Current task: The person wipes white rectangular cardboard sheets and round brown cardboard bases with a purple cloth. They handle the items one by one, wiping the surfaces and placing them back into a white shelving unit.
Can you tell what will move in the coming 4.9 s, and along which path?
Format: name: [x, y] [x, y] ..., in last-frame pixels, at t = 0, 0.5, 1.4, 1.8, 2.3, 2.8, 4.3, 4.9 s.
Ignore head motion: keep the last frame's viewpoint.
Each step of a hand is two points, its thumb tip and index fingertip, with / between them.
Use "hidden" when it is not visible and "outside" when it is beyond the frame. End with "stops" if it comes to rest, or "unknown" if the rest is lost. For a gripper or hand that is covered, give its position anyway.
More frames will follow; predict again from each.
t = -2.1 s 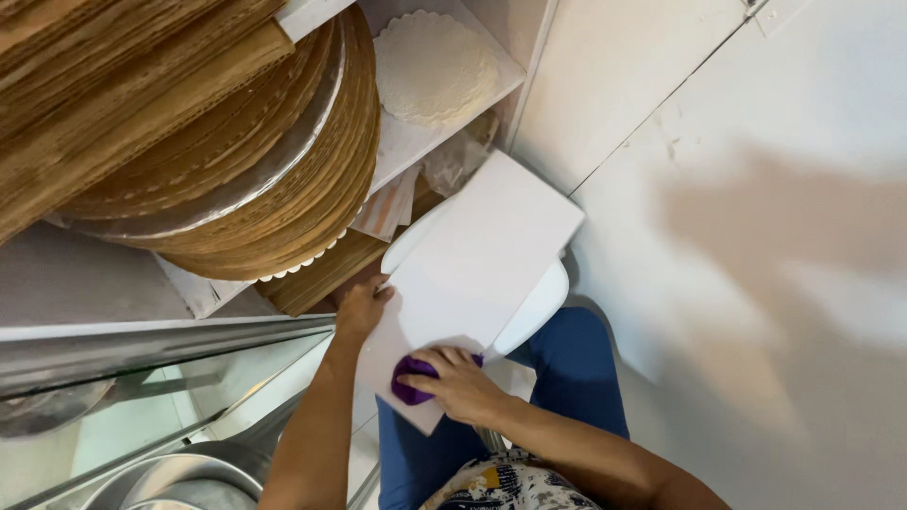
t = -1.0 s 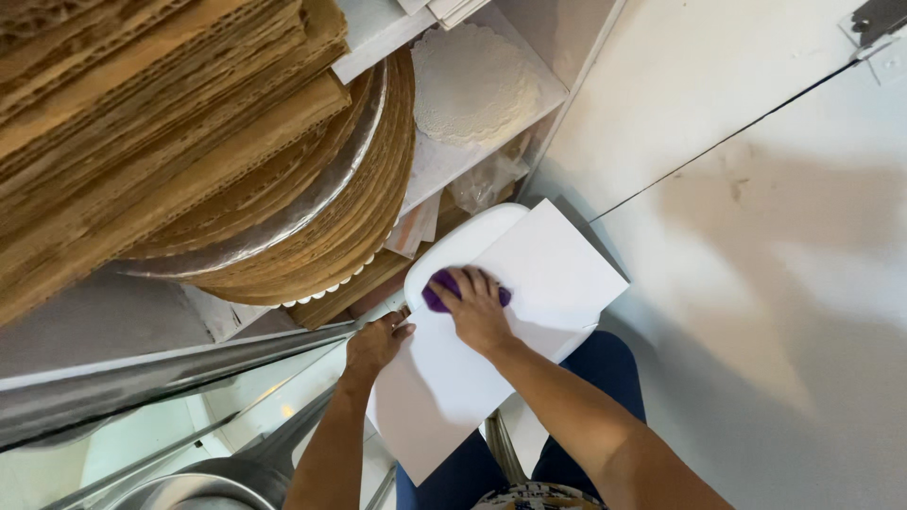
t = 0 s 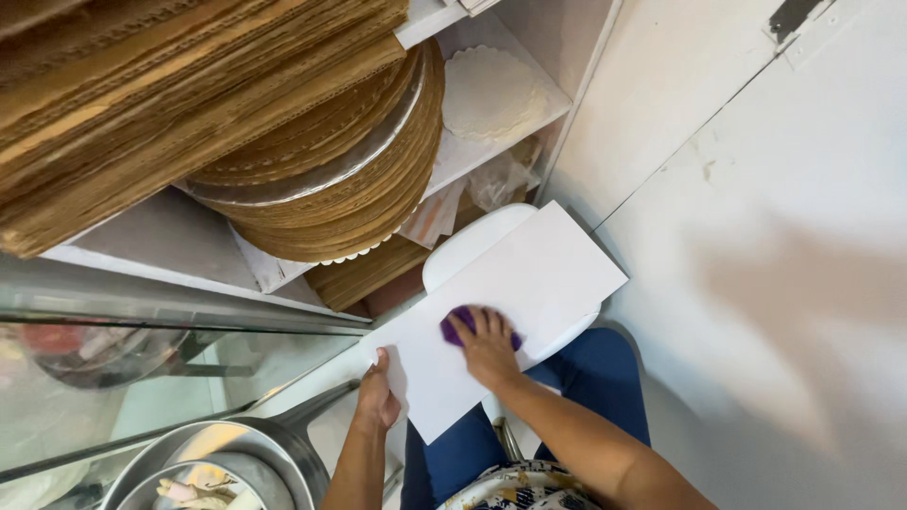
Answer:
purple cloth: [471, 327] [468, 364] [538, 242] [466, 266] [501, 267] [534, 308] outside outside
white rectangular cardboard sheet: [490, 317] [496, 304] [492, 304] [499, 304] [496, 313] [494, 318] [639, 232] [521, 135]
left hand: [381, 357]/[395, 359] [387, 332]/[396, 337] [392, 294]/[383, 298] [422, 293]/[417, 302] [442, 321]/[435, 307] [437, 324]/[438, 301] [312, 406]/[321, 245] [31, 309]/[76, 108]
right hand: [465, 356]/[453, 324] [477, 394]/[448, 367] [528, 261]/[529, 230] [461, 291]/[445, 263] [496, 289]/[485, 258] [539, 333]/[522, 300] outside/[893, 16] outside

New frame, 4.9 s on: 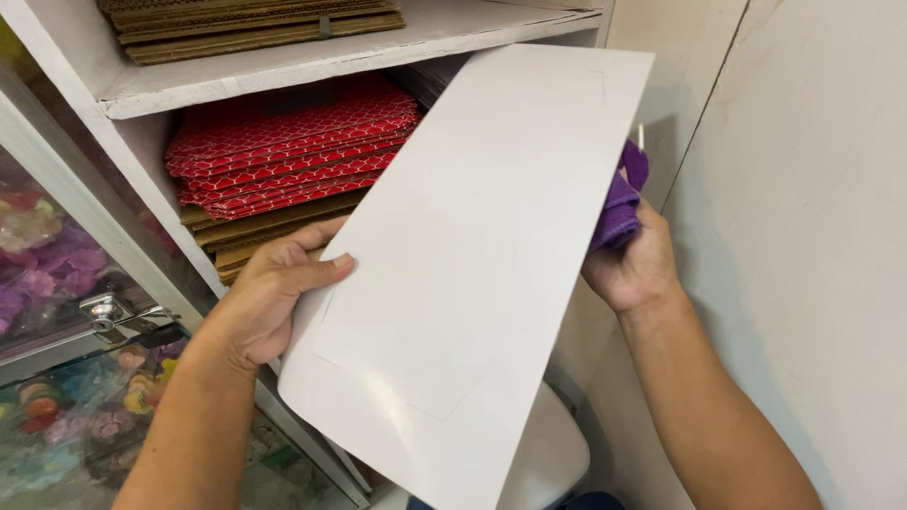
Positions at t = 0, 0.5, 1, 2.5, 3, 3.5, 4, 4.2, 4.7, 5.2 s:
purple cloth: [621, 201] hidden hidden [583, 156] [566, 161] [484, 278] [459, 291] [462, 288] stops
white rectangular cardboard sheet: [485, 248] [473, 219] [488, 149] hidden hidden hidden hidden hidden hidden hidden
left hand: [355, 267]/[366, 232] [338, 226]/[357, 192] [380, 159]/[378, 137] unknown
right hand: [617, 183]/[590, 175] [573, 120]/[567, 106] [554, 96]/[546, 101] [581, 129]/[605, 114] [564, 137]/[582, 126] [481, 253]/[483, 268] [450, 269]/[452, 287] [452, 262]/[451, 274] stops

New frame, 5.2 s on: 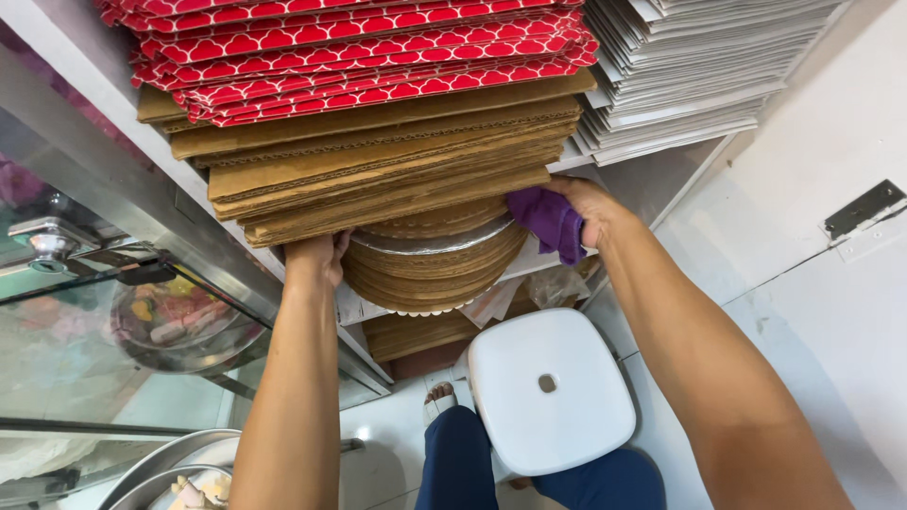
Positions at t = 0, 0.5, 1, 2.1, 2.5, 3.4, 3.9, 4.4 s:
purple cloth: [548, 220] [581, 292] [620, 317] [692, 439] outside [671, 480] [653, 379] [610, 392]
round brown cardboard base: [432, 213] [443, 223] [453, 225] [500, 375] [582, 445] [558, 379] [566, 376] [567, 380]
stack of round brown cardboard bases: [435, 227] [443, 268] [456, 288] [497, 404] [578, 471] [559, 398] [563, 395] [578, 293]
left hand: [338, 217]/[321, 213] [359, 301]/[330, 287] [326, 261]/[312, 268] [361, 476]/[334, 394] [452, 462]/[442, 401] [461, 378]/[449, 372] [476, 390]/[455, 366] [486, 356]/[480, 349]
right hand: [534, 193]/[528, 201] [556, 259]/[558, 263] [614, 282]/[593, 284] [684, 390]/[647, 380] outside/[690, 493] [659, 427]/[667, 428] [639, 363]/[656, 340] [579, 404]/[584, 375]

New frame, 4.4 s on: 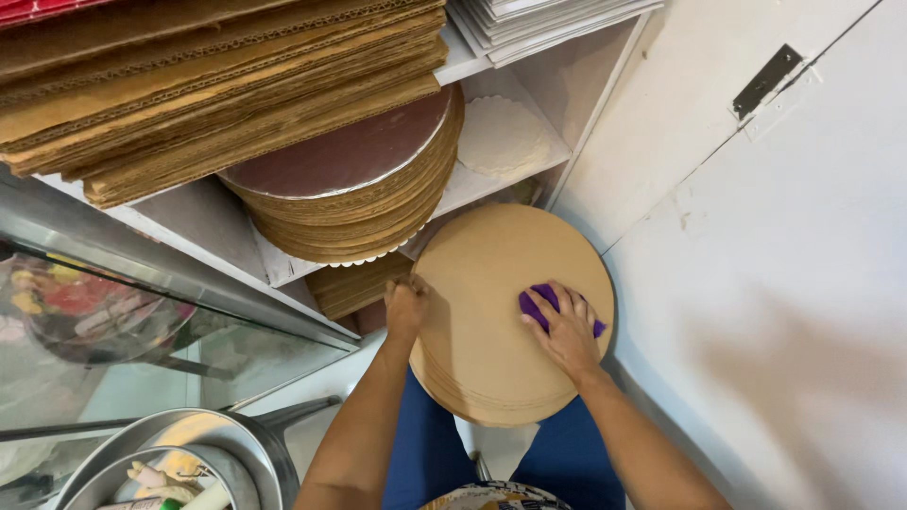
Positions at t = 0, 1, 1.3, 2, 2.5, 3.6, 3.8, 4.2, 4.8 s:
purple cloth: [553, 307] [554, 326] [535, 331] [507, 292] [555, 258] [530, 237] [519, 246] [466, 333] [591, 292]
round brown cardboard base: [513, 303] [509, 314] [508, 328] [520, 336] [519, 327] [517, 334] stops
left hand: [430, 293]/[425, 288] [423, 297]/[413, 298] [427, 323]/[415, 310] [425, 347]/[426, 343] [428, 343]/[431, 337] [429, 342]/[427, 337] [429, 342]/[425, 339] [427, 356]/[425, 344] [427, 344]/[429, 342]
right hand: [524, 323]/[527, 295] [536, 333]/[537, 311] [516, 337]/[516, 313] [487, 314]/[478, 289] [525, 257]/[525, 233] [503, 248]/[498, 222] [495, 258]/[486, 232] [460, 366]/[432, 342] [567, 302]/[562, 274]

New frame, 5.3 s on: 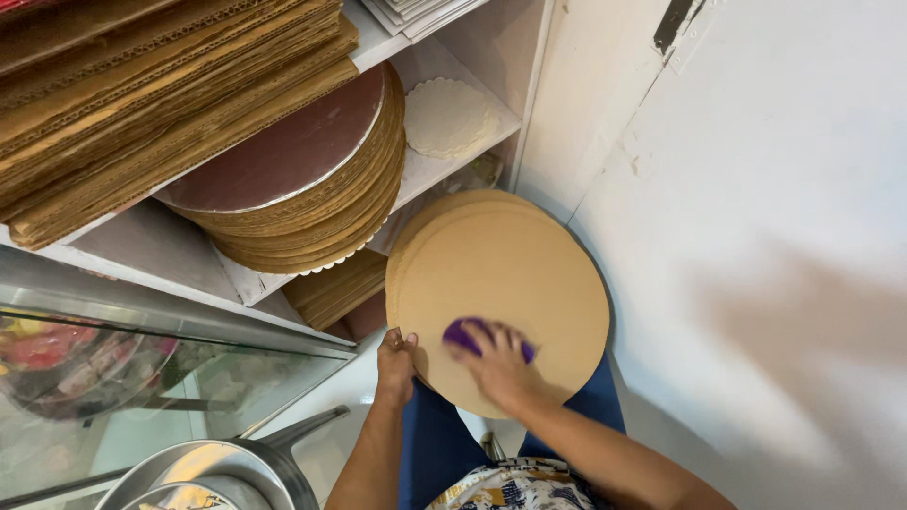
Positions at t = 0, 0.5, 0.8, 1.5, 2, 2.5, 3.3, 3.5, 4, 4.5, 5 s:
purple cloth: [482, 339] [561, 341] [596, 333] [725, 257] outside outside outside outside outside outside outside
round brown cardboard base: [503, 315] [505, 312] [500, 318] [497, 232] [284, 134] outside outside outside outside outside outside
left hand: [414, 334]/[414, 330] [417, 337]/[414, 338] [414, 337]/[412, 331] [299, 379]/[288, 331] outside outside outside outside outside outside outside
right hand: [470, 370]/[448, 357] [549, 364]/[535, 338] [586, 336]/[604, 304] [733, 262]/[722, 244] outside outside outside outside outside outside outside

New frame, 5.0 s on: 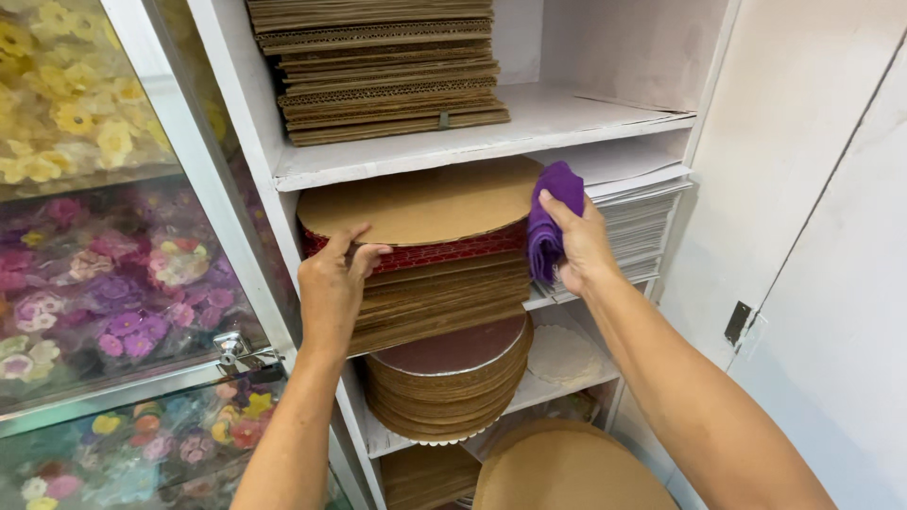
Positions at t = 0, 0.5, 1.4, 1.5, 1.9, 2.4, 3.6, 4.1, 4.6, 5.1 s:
purple cloth: [553, 220] [539, 231] [573, 256] [600, 271] [649, 298] [575, 225] [571, 239] [666, 387] [662, 473] outside
left hand: [390, 253]/[374, 233] [375, 257]/[358, 236] [367, 251]/[370, 237] [367, 248]/[370, 237] [366, 247]/[365, 240] [469, 229]/[484, 208] [453, 238]/[456, 236] [456, 243]/[458, 236] [464, 290]/[471, 293] [492, 509]/[496, 496]
right hand: [540, 202]/[554, 203] [520, 214]/[533, 212] [553, 254]/[567, 235] [584, 265]/[595, 250] [634, 288]/[642, 276] [572, 253]/[553, 215] [578, 268]/[555, 223] [657, 386]/[662, 362] [656, 461]/[656, 455] outside/[625, 500]

